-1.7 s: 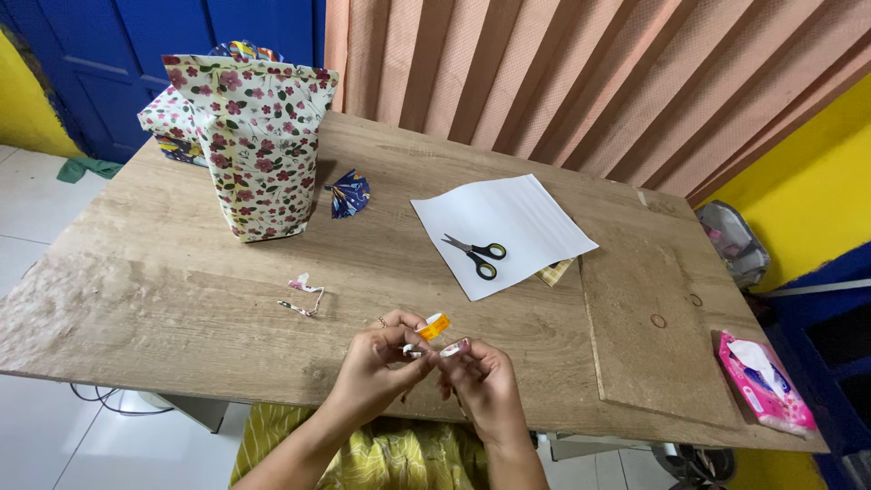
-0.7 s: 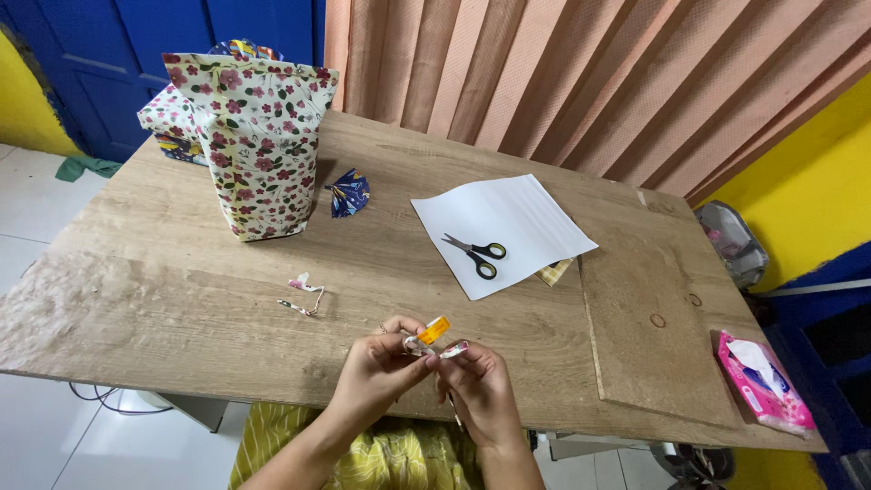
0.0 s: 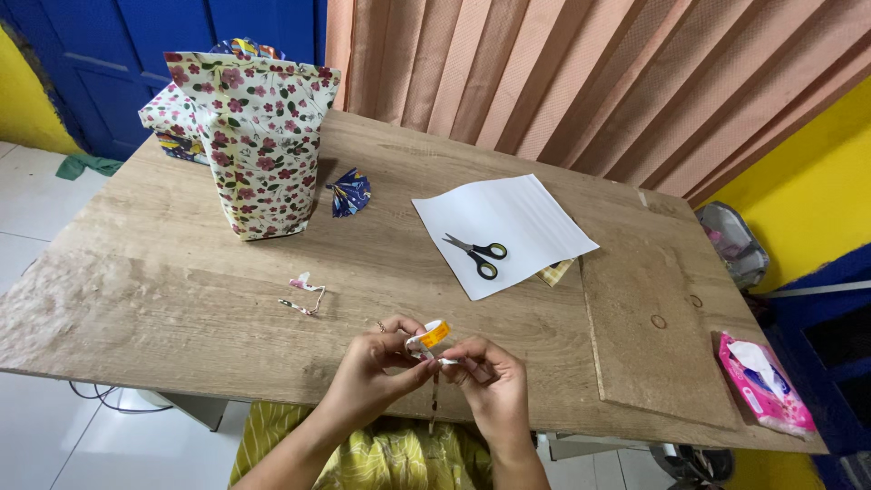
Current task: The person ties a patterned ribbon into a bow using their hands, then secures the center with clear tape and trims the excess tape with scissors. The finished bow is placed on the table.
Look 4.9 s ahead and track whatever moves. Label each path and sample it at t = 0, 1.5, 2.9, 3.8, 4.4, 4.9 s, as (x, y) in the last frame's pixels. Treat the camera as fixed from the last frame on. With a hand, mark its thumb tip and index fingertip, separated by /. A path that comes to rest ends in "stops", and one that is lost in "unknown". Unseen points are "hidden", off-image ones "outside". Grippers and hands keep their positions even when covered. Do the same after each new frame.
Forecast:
left hand: (434, 367)/(439, 354) (424, 370)/(428, 363) (436, 360)/(437, 359) (439, 373)/(436, 366) (440, 380)/(441, 373) (446, 378)/(439, 376)
right hand: (444, 366)/(447, 357) (452, 364)/(451, 367) (460, 361)/(448, 371) (453, 370)/(471, 360) (465, 374)/(472, 350) (469, 371)/(487, 353)

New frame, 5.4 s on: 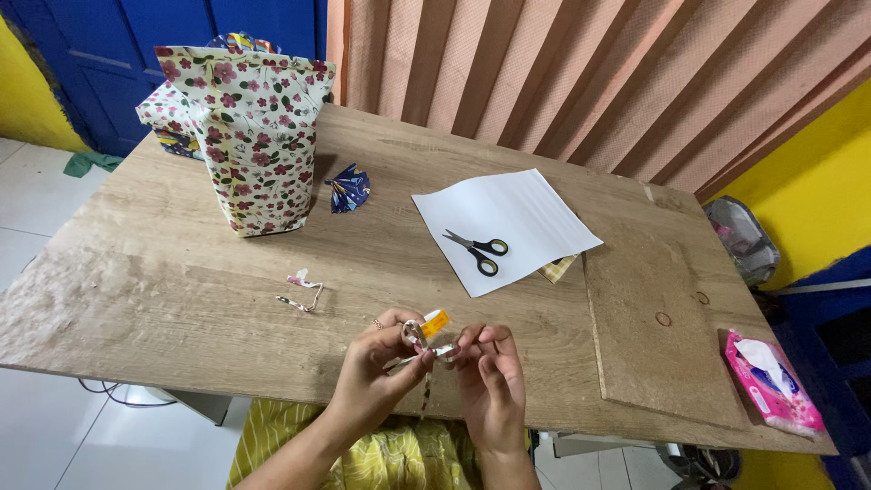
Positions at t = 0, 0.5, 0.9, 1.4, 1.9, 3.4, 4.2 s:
orange tape roll: (433, 323) (397, 298) (398, 301) (406, 305) (410, 308) (416, 312) (423, 318)
patterned ribbon bow: (427, 350) (400, 314) (400, 317) (409, 324) (414, 327) (418, 331) (425, 336)
left hand: (431, 357)/(428, 356) (396, 321)/(399, 323) (402, 325)/(406, 320) (410, 333)/(411, 333) (413, 338)/(416, 338) (417, 342)/(419, 342) (422, 349)/(424, 346)
right hand: (489, 358)/(482, 340) (427, 328)/(421, 308) (429, 317)/(426, 311) (436, 320)/(437, 308) (424, 344)/(422, 338) (431, 341)/(431, 341) (432, 347)/(431, 338)

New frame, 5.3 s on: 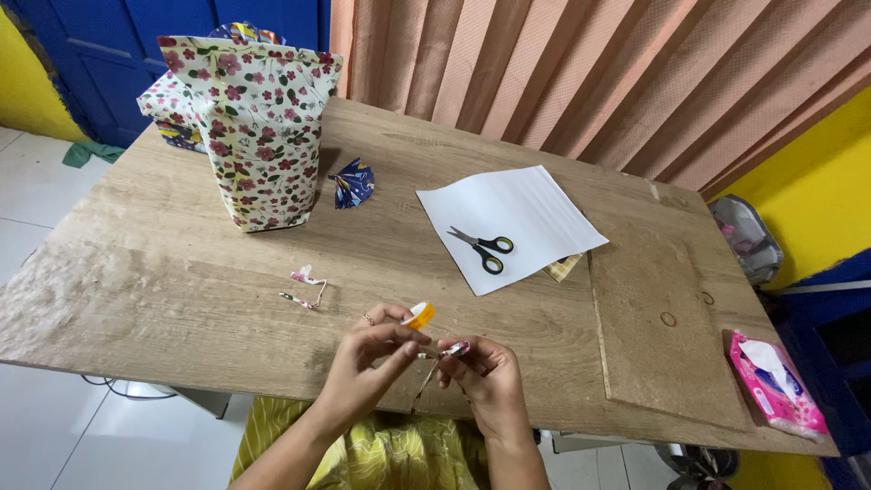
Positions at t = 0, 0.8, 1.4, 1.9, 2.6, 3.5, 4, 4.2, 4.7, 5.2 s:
orange tape roll: (419, 316) (430, 329) (393, 287) (388, 285) (474, 335) (460, 395) (456, 410) (459, 411) (474, 359) (464, 355)
patterned ribbon bow: (440, 355) (439, 355) (437, 323) (445, 318) stops
left hand: (418, 349)/(426, 348) (432, 364)/(437, 357) (399, 316)/(402, 306) (393, 315)/(398, 306) (448, 347)/(455, 318) (435, 406)/(450, 399) (433, 419)/(438, 411) (432, 411)/(451, 410) (465, 357)/(475, 335) (451, 356)/(454, 338)
right hand: (444, 361)/(442, 350) (448, 367)/(449, 350) (432, 332)/(443, 295) (452, 318)/(457, 303) (488, 349)/(489, 333) (462, 401)/(467, 380) (458, 421)/(460, 399) (464, 422)/(470, 400) (479, 389)/(495, 370) (486, 376)/(472, 370)

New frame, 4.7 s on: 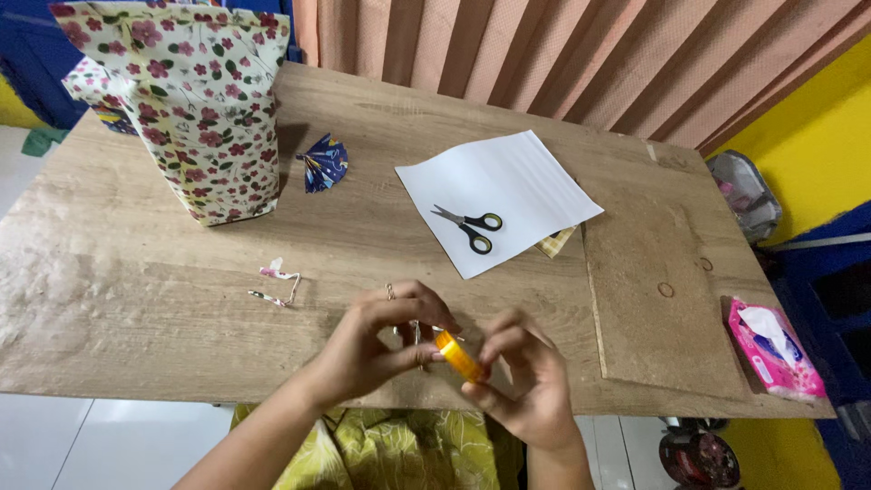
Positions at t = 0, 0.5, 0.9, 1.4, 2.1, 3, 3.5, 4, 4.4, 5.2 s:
orange tape roll: (459, 357) (449, 349) (445, 354) (451, 356) (447, 376) (437, 401) (448, 387) (448, 386) (437, 375) (429, 412)
left hand: (449, 355)/(459, 330) (434, 352)/(437, 331) (428, 354)/(432, 336) (435, 381)/(447, 320) (428, 365)/(444, 355) (418, 412)/(420, 395) (427, 404)/(429, 385) (418, 389)/(434, 375) (422, 393)/(432, 371) (412, 435)/(424, 415)
right hand: (465, 389)/(483, 367) (473, 372)/(458, 365) (471, 375)/(452, 370) (467, 378)/(456, 363) (457, 389)/(453, 381) (452, 414)/(447, 398) (537, 357)/(532, 350) (512, 355)/(512, 329) (508, 355)/(504, 332) (442, 428)/(441, 418)

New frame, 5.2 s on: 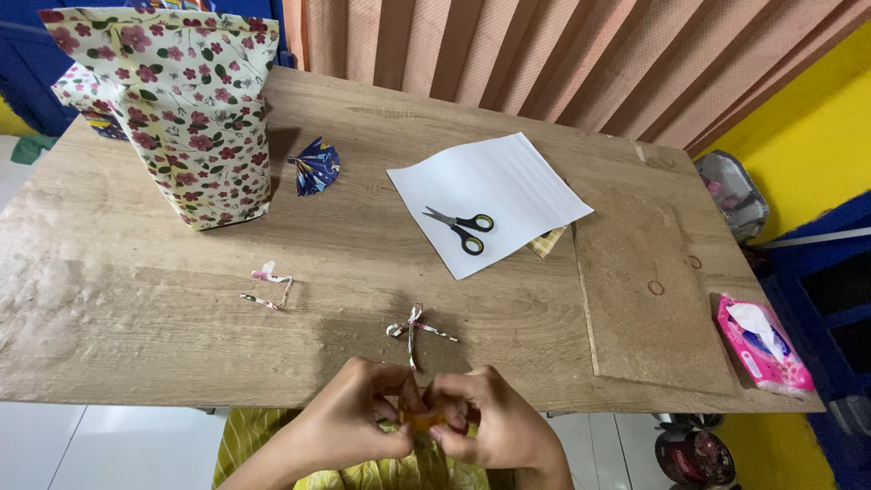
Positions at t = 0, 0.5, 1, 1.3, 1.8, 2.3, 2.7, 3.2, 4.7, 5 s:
orange tape roll: (423, 416) (423, 425) (433, 422) (438, 418) (440, 415) (440, 416) (442, 415) (445, 414) (440, 432) (444, 439)
left hand: (407, 439)/(418, 419) (397, 439)/(410, 426) (430, 432)/(419, 416) (425, 416)/(424, 412) (428, 415)/(427, 405) (428, 414)/(424, 406) (425, 416)/(425, 408) (412, 423)/(432, 413) (429, 453)/(428, 443) (433, 457)/(429, 443)
right hand: (436, 432)/(436, 422) (450, 433)/(449, 431) (467, 431)/(457, 434) (466, 426)/(461, 432) (462, 430)/(465, 425) (464, 430)/(463, 428) (468, 433)/(464, 428) (446, 437)/(456, 416) (436, 454)/(449, 431) (436, 467)/(463, 450)

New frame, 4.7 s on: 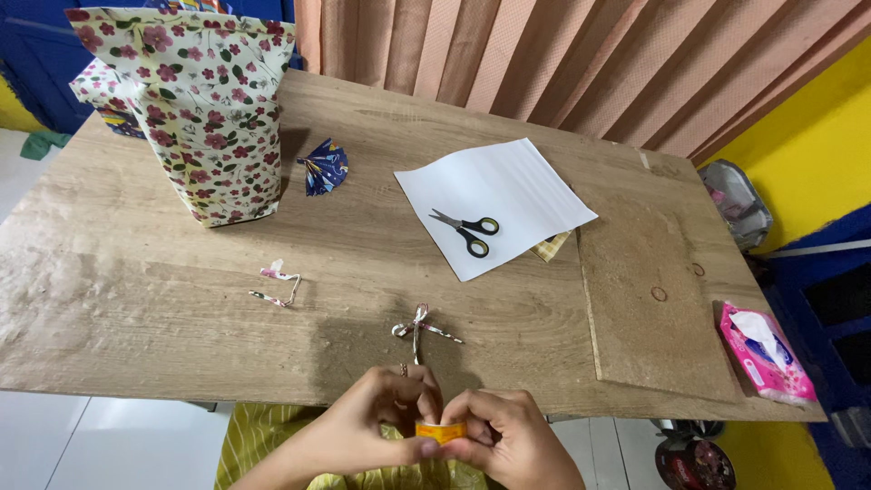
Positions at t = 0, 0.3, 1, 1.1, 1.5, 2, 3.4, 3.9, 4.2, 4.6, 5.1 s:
left hand: (430, 450)/(429, 440) (435, 453)/(431, 440) (409, 445)/(421, 431) (414, 443)/(419, 431) (421, 438)/(416, 425) (415, 443)/(410, 432) (401, 444)/(420, 434) (403, 443)/(413, 433) (400, 442)/(413, 431) (401, 430)/(423, 427) (410, 447)/(424, 435)
right hand: (437, 452)/(450, 429) (436, 464)/(464, 448) (459, 446)/(458, 437) (452, 449)/(456, 438) (447, 445)/(450, 432) (461, 440)/(448, 439) (440, 444)/(447, 430) (436, 443)/(446, 430) (439, 440)/(446, 428) (458, 427)/(457, 423) (443, 439)/(451, 427)

